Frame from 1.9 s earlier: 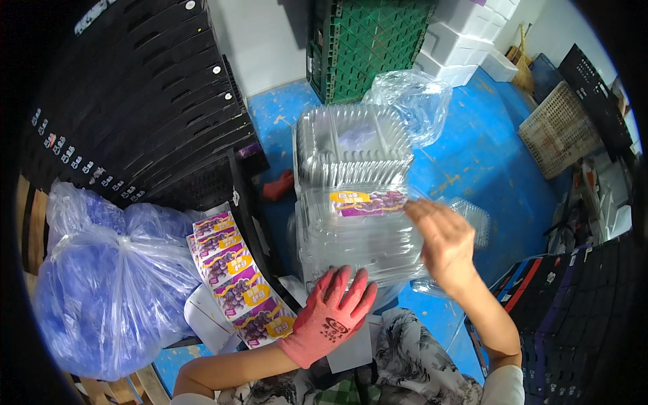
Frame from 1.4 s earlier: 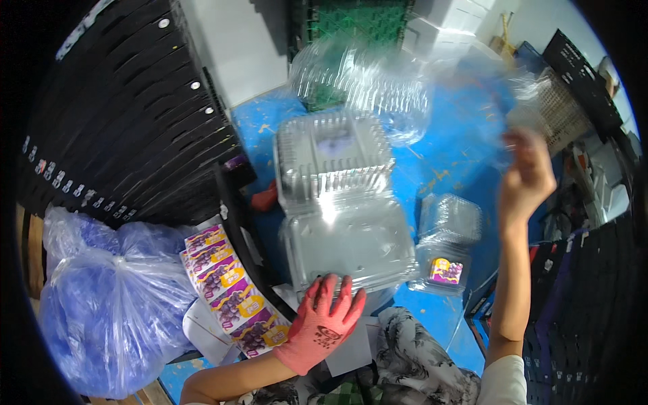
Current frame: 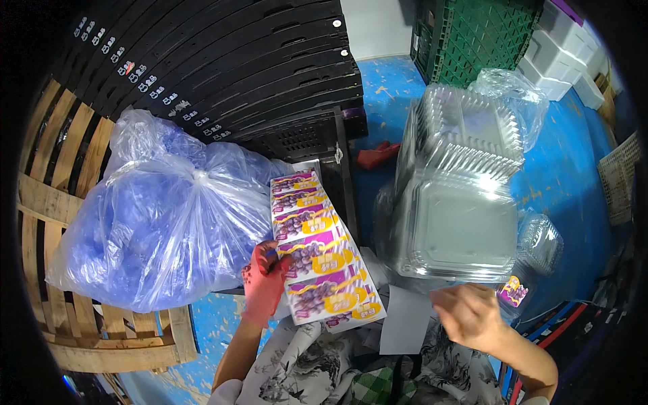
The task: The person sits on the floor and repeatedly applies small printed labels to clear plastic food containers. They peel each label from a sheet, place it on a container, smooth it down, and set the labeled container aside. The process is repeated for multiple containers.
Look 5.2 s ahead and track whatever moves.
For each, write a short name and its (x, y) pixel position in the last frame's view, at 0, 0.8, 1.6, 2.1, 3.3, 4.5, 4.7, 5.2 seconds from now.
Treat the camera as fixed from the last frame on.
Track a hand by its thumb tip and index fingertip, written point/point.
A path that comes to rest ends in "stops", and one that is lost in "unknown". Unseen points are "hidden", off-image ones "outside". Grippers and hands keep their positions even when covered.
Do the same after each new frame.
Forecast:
sheet of grape labels: (316, 261) (376, 248) (386, 275) (378, 268) (275, 192) (345, 232) (344, 232) (347, 222)
purple and yellow grape label: hidden hidden (428, 299) (419, 294) (517, 243) (475, 229) stops
left hand: (286, 263)/(274, 245) (370, 262)/(376, 211) (386, 248)/(395, 239) (381, 237)/(391, 232) (233, 216)/(211, 183) (415, 256)/(443, 213) (419, 255)/(440, 213) (441, 246)/(444, 201)
right hand: (443, 305)/(437, 295) (406, 258)/(405, 234) (416, 256)/(418, 241) (410, 269)/(408, 250) (535, 244)/(538, 231) (485, 227)/(487, 233) (483, 228)/(489, 232) (461, 262)/(483, 220)

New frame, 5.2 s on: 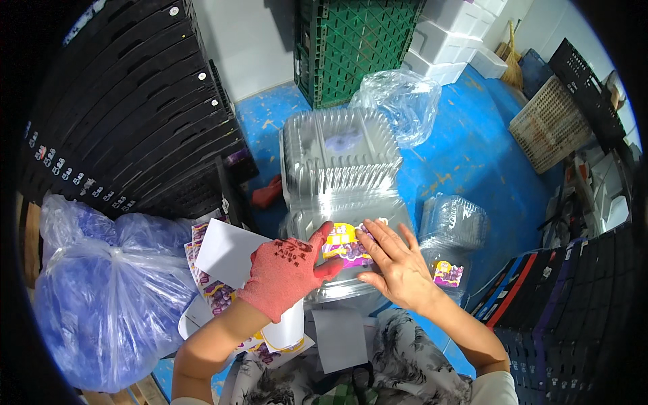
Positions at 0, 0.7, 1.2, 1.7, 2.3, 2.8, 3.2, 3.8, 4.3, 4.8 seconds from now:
clear plastic clamshell container: (344, 200) (344, 198) (341, 196) (368, 156) (463, 239) (452, 252) (449, 244) (448, 252) stops
sheet of grape labels: (241, 268) (236, 290) (236, 281) (239, 273) (257, 318) (228, 298) (283, 310) (261, 275) (254, 299) (267, 297)
purple and yellow grape label: (353, 245) (352, 231) (356, 221) (429, 247) (468, 261) (452, 275) (444, 272) (444, 277) stops
left hand: (335, 266)/(324, 224) (309, 312)/(273, 258) (324, 285)/(281, 233) (321, 288)/(288, 242) (243, 301)/(239, 258) (181, 284)/(167, 234) (243, 313)/(233, 259) (291, 329)/(256, 280) (279, 336)/(273, 308) (260, 327)/(268, 307)
right hand: (362, 274)/(371, 229) (379, 281)/(367, 240) (389, 254)/(378, 231) (480, 186)/(474, 155) (482, 279)/(479, 267) (464, 299)/(460, 278) (453, 252)/(458, 229) (299, 315)/(294, 293) (294, 319)/(287, 309) (296, 334)/(284, 325)

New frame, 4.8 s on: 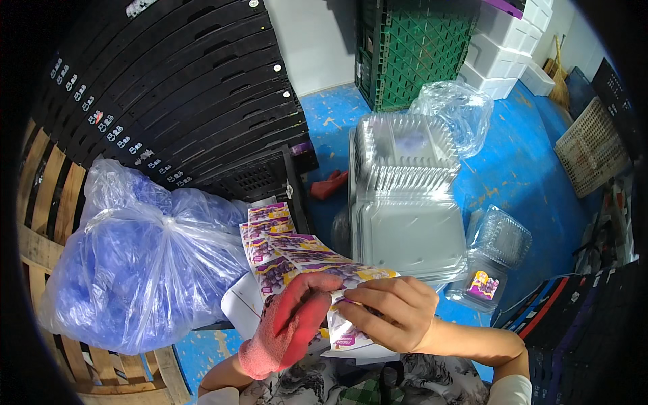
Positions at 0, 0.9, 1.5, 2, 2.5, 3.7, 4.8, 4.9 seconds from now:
sheet of grape labels: (334, 273) (348, 268) (348, 265) (348, 262) (337, 277) (343, 330) (329, 342) (327, 344)
purple and yellow grape label: (349, 329) (351, 325) (351, 324) (353, 324) (377, 317) (416, 239) (416, 237) (417, 232)
left hand: (321, 302)/(332, 284) (329, 303)/(337, 286) (328, 298)/(339, 284) (328, 297)/(339, 283) (289, 280)/(299, 270) (383, 270)/(399, 226) (358, 304)/(343, 252) (352, 304)/(339, 252)
right hand: (356, 312)/(348, 300) (359, 320)/(346, 304) (358, 322)/(343, 303) (362, 321)/(344, 305) (409, 320)/(415, 313) (437, 237)/(445, 241) (425, 284)/(420, 255) (428, 281)/(427, 253)

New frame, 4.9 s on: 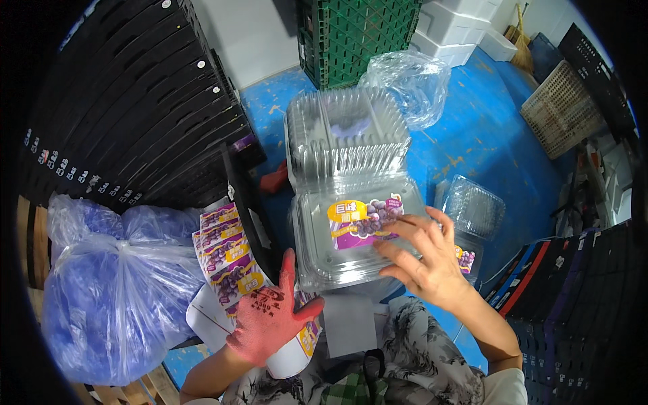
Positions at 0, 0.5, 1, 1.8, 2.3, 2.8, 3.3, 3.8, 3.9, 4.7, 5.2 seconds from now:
clear plastic clamshell container: (351, 180) (352, 181) (348, 180) (344, 179) (345, 173) (523, 60) (470, 236) (462, 230) stops
sheet of grape labels: (291, 352) (297, 337) (296, 336) (295, 337) (296, 347) (293, 343) (270, 298) (353, 303) (348, 330) (293, 291) (285, 267)
purple and yellow grape label: (367, 222) (366, 206) (367, 206) (368, 207) (368, 191) (570, 113) (470, 259) (458, 256) stops
left hand: (311, 306)/(285, 253) (322, 283)/(284, 230) (330, 287)/(288, 233) (331, 295)/(289, 234) (330, 298)/(321, 248) (329, 293)/(321, 248) (231, 295)/(206, 239) (273, 316)/(265, 254) (281, 323)/(276, 265) (278, 327)/(274, 288) (283, 319)/(273, 294)
right hand: (388, 273)/(379, 245) (388, 253)/(390, 234) (361, 281)/(344, 253) (357, 289)/(334, 256) (393, 224)/(377, 200) (587, 165)/(587, 149) (470, 281)/(474, 264) (468, 222)/(477, 211) (473, 218)/(479, 211) (307, 308)/(294, 291) (302, 313)/(284, 298)

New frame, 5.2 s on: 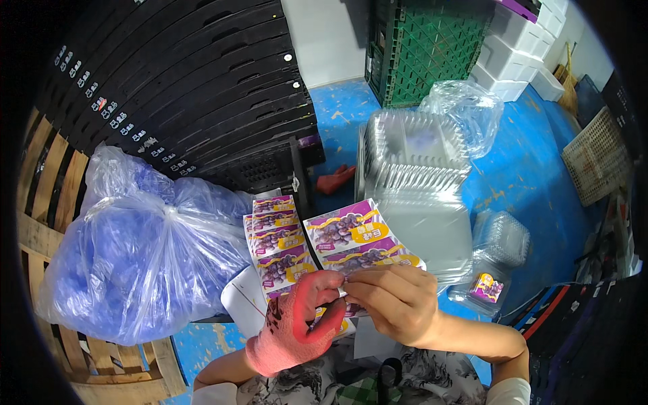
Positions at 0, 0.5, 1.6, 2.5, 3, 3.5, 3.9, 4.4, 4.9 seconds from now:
clear plastic clamshell container: (415, 193) (415, 193) (415, 193) (415, 193) (417, 195) (438, 173) (536, 240) (492, 265) (492, 260)
sheet of grape labels: (356, 258) (353, 271) (389, 350) (370, 353) (372, 354) (358, 334) (378, 341) (413, 296) (407, 280)
purple and yellow grape label: (359, 304) (338, 340) (411, 247) (410, 243) (422, 222) (497, 247) (531, 259) (479, 288) (487, 287)
purple and yellow grape label: hidden hidden (381, 364) (365, 362) (371, 362) (365, 356) (361, 351) (404, 323) (404, 309)
left hand: (340, 307)/(342, 280) (324, 289)/(338, 275) (392, 336)/(413, 276) (378, 337)/(393, 285) (380, 331)/(392, 280) (363, 312)/(380, 258) (368, 320)/(370, 266) (370, 308)/(372, 247) (371, 303)/(369, 245)
right hand: (361, 303)/(352, 285) (364, 352)/(362, 350) (443, 244)/(448, 246) (392, 294)/(389, 242) (425, 278)/(416, 239) (526, 209)/(521, 184) (544, 285)/(541, 274) (494, 274)/(508, 255) (499, 239)/(507, 230)

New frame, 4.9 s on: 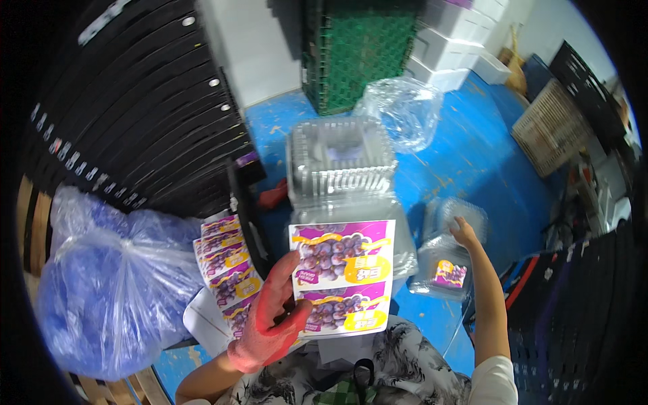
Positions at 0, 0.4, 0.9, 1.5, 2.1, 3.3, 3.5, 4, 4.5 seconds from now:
sheet of grape labels: (340, 281) (329, 279) (325, 282) (323, 289) (322, 297) (346, 340) (338, 324) (330, 357) (318, 377)
purple and yellow grape label: (342, 310) (324, 312) (326, 320) (325, 320) (310, 339) (355, 241) (354, 242) (354, 244) (353, 238)
left hand: (309, 308)/(295, 253) (312, 306)/(305, 264) (305, 323)/(307, 278) (305, 321)/(305, 280) (290, 296)/(295, 284) (353, 312)/(346, 255) (345, 289)/(325, 241) (340, 333)/(343, 283) (340, 358)/(355, 315)
right hand: (453, 225)/(460, 214) (331, 299)/(325, 286) (327, 308)/(314, 294) (334, 314)/(317, 298) (340, 336)/(332, 330) (380, 244)/(388, 245) (378, 245)/(386, 246) (377, 264)/(380, 234) (373, 287)/(348, 245)

